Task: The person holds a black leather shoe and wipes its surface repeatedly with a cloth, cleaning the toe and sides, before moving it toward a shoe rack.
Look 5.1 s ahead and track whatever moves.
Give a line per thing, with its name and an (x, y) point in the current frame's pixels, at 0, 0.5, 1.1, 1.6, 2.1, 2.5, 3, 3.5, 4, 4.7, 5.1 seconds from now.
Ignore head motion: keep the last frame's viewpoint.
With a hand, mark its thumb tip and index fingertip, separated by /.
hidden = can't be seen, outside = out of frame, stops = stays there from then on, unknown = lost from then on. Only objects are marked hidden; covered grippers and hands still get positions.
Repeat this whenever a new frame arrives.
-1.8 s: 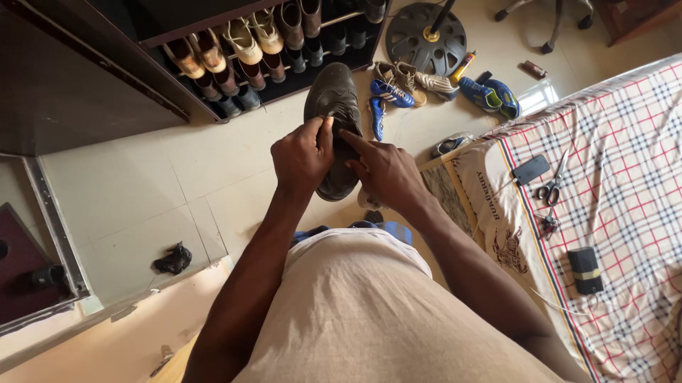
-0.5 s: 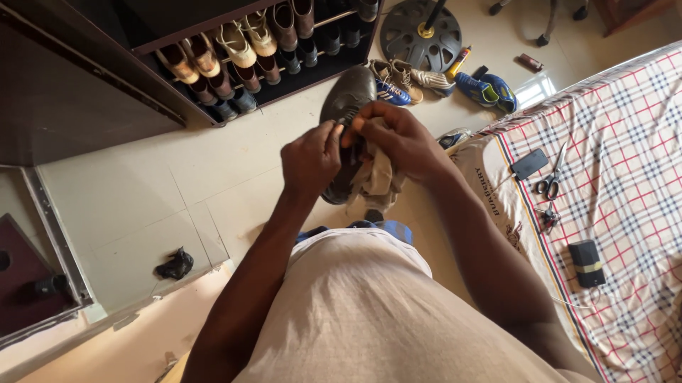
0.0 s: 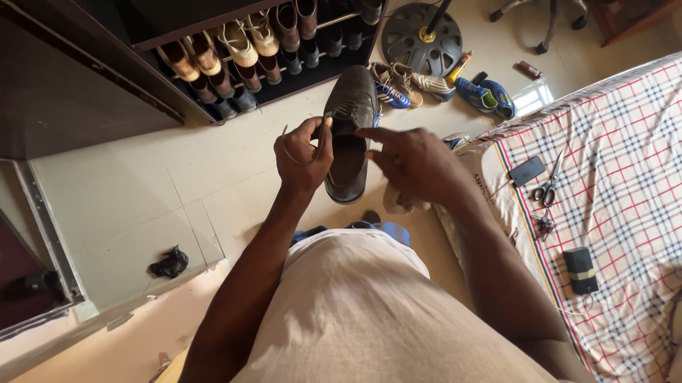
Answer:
black leather shoe: (350, 130) (344, 130) (344, 128) (343, 130) (350, 139) (343, 138) (352, 127) (352, 134) (331, 140) (326, 134) (324, 129)
beige cloth: (403, 199) (375, 200) (371, 201) (373, 198) (399, 186) (440, 172) (383, 206) (394, 208) (436, 173) (411, 158) (346, 151)
left hand: (329, 120)/(327, 128) (330, 120)/(326, 134) (332, 124)/(326, 142) (327, 126)/(321, 144) (334, 131)/(329, 133) (327, 128)/(323, 134) (341, 133)/(332, 122) (305, 133)/(356, 140) (285, 127)/(336, 120) (276, 120)/(332, 112) (281, 119)/(337, 111)
right hand: (372, 156)/(360, 133) (353, 157)/(348, 115) (348, 165)/(350, 114) (353, 150)/(356, 137) (407, 136)/(407, 133) (444, 118)/(462, 109) (372, 162)/(368, 140) (378, 165)/(372, 150) (458, 156)/(453, 133) (419, 156)/(435, 152) (361, 167)/(354, 146)

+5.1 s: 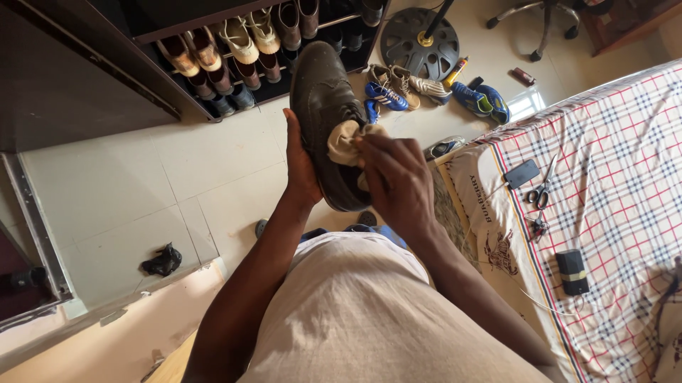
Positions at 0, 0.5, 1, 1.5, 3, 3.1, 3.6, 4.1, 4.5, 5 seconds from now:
black leather shoe: (326, 123) (328, 121) (330, 121) (330, 120) (326, 108) (322, 107) (317, 108) (325, 111) (328, 109) (332, 117)
beige cloth: (350, 144) (358, 152) (370, 153) (389, 155) (389, 168) (390, 165) (383, 156) (399, 149) (401, 152) (398, 158)
left hand: (284, 111)/(340, 107) (286, 114)/(338, 108) (293, 116)/(338, 107) (289, 116)/(336, 110) (287, 125)/(316, 114) (284, 125)/(311, 109) (273, 120)/(308, 102) (279, 115)/(325, 101) (288, 110)/(331, 98) (293, 115)/(337, 106)
right hand: (364, 161)/(358, 139) (361, 187)/(354, 163) (350, 180)/(343, 153) (350, 190)/(347, 180) (322, 201)/(346, 182) (325, 200)/(333, 161) (343, 195)/(340, 166) (349, 163)/(347, 135) (325, 192)/(356, 178) (326, 198)/(354, 182)

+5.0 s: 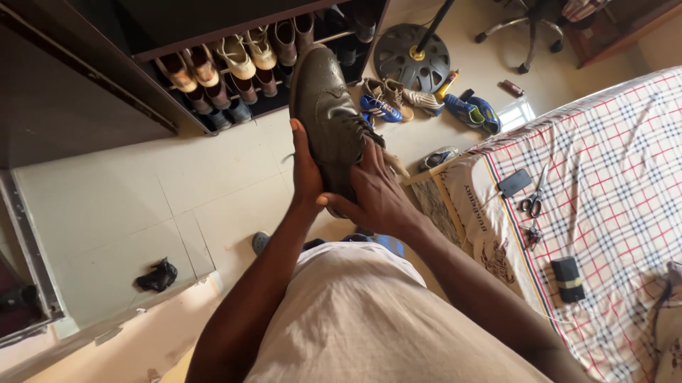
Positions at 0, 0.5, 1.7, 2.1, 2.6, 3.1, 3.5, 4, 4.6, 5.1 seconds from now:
black leather shoe: (328, 126) (326, 127) (324, 138) (320, 142) (319, 142) (309, 143) (313, 145) (315, 150) (320, 155) (321, 149)
beige cloth: (393, 164) (391, 165) (351, 176) (463, 148) (386, 121) (333, 136) (339, 133) (343, 141) (348, 145) (351, 145)
left hand: (291, 125)/(333, 115) (286, 127)/(326, 118) (283, 126)/(331, 120) (273, 123)/(320, 117) (267, 125)/(313, 114) (266, 129)/(314, 117) (269, 132)/(309, 125) (274, 136)/(309, 142) (283, 137)/(318, 144) (286, 132)/(324, 146)
right hand: (325, 204)/(351, 188) (328, 198)/(346, 192) (352, 199)/(350, 171) (503, 146)/(486, 117) (385, 150)/(395, 132) (350, 167)/(335, 147) (354, 162)/(355, 157) (355, 164)/(350, 156) (345, 159)/(339, 146) (350, 166)/(343, 155)

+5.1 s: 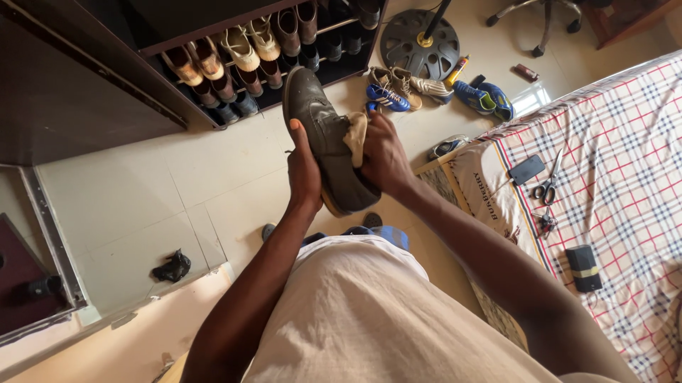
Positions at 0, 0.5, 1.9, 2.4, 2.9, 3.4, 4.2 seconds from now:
black leather shoe: (327, 141) (326, 139) (305, 116) (311, 124) (325, 136) (338, 140) (345, 144)
beige cloth: (357, 136) (362, 139) (450, 115) (435, 118) (359, 97) (365, 99) (374, 97)
left hand: (292, 124)/(331, 139) (286, 124)/(326, 130) (248, 115)/(299, 91) (254, 122)/(315, 105) (285, 136)/(316, 126) (308, 134)/(329, 149) (319, 138)/(342, 144)
right hand: (356, 158)/(350, 146) (355, 145)/(364, 141) (489, 124)/(478, 83) (450, 127)/(452, 100) (364, 139)/(368, 124) (361, 125)/(368, 118) (362, 124)/(374, 118)

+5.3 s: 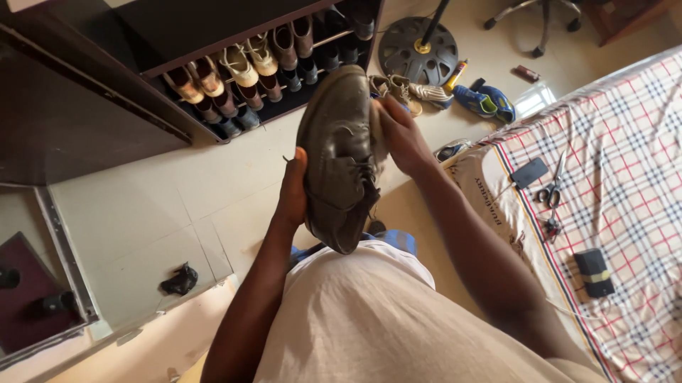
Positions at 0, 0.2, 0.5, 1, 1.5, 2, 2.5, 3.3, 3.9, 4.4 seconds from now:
black leather shoe: (339, 156) (327, 154) (314, 154) (294, 156) (299, 150) (301, 142) (321, 149) (316, 147) (304, 147) (311, 145)
beige cloth: (377, 130) (382, 129) (442, 102) (388, 183) (399, 86) (340, 103) (377, 88) (355, 77) (335, 144) (344, 104)
left hand: (295, 149)/(334, 149) (279, 142)/(331, 136) (265, 141)/(335, 137) (250, 144)/(315, 140) (262, 138)/(320, 136) (258, 132)/(320, 130) (273, 132)/(336, 139) (268, 133)/(326, 137) (258, 136)/(310, 129) (270, 132)/(320, 129)
right hand: (381, 105)/(372, 108) (410, 109)/(394, 104) (454, 105)/(444, 97) (390, 176)/(396, 181) (436, 85)/(411, 68) (340, 114)/(344, 94) (368, 73)/(388, 56) (346, 87)/(353, 56) (340, 156)/(332, 136) (348, 119)/(338, 102)

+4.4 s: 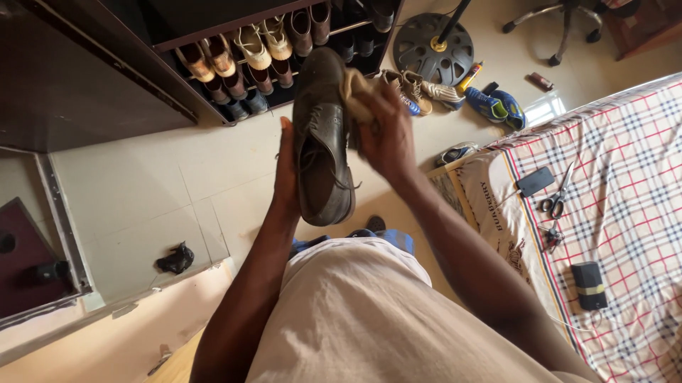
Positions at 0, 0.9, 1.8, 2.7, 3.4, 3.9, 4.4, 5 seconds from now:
black leather shoe: (323, 137) (328, 132) (338, 114) (391, 65) (446, 74) (447, 78) (429, 81) (464, 106)
beige cloth: (359, 98) (381, 176) (366, 164) (390, 195) (478, 105) (498, 88) (504, 93) (533, 125)
left hand: (283, 120)/(332, 121) (277, 114)/(338, 116) (289, 90)/(345, 92) (339, 35)/(388, 32) (419, 61)/(425, 40) (437, 98)/(435, 23) (418, 111)/(440, 14) (457, 132)/(493, 45)
right hand: (362, 114)/(354, 95) (388, 153)/(374, 135) (371, 181)/(364, 152) (405, 213)/(386, 195) (480, 109)/(483, 88) (508, 73)/(509, 56) (514, 79)/(514, 61) (540, 113)/(533, 99)

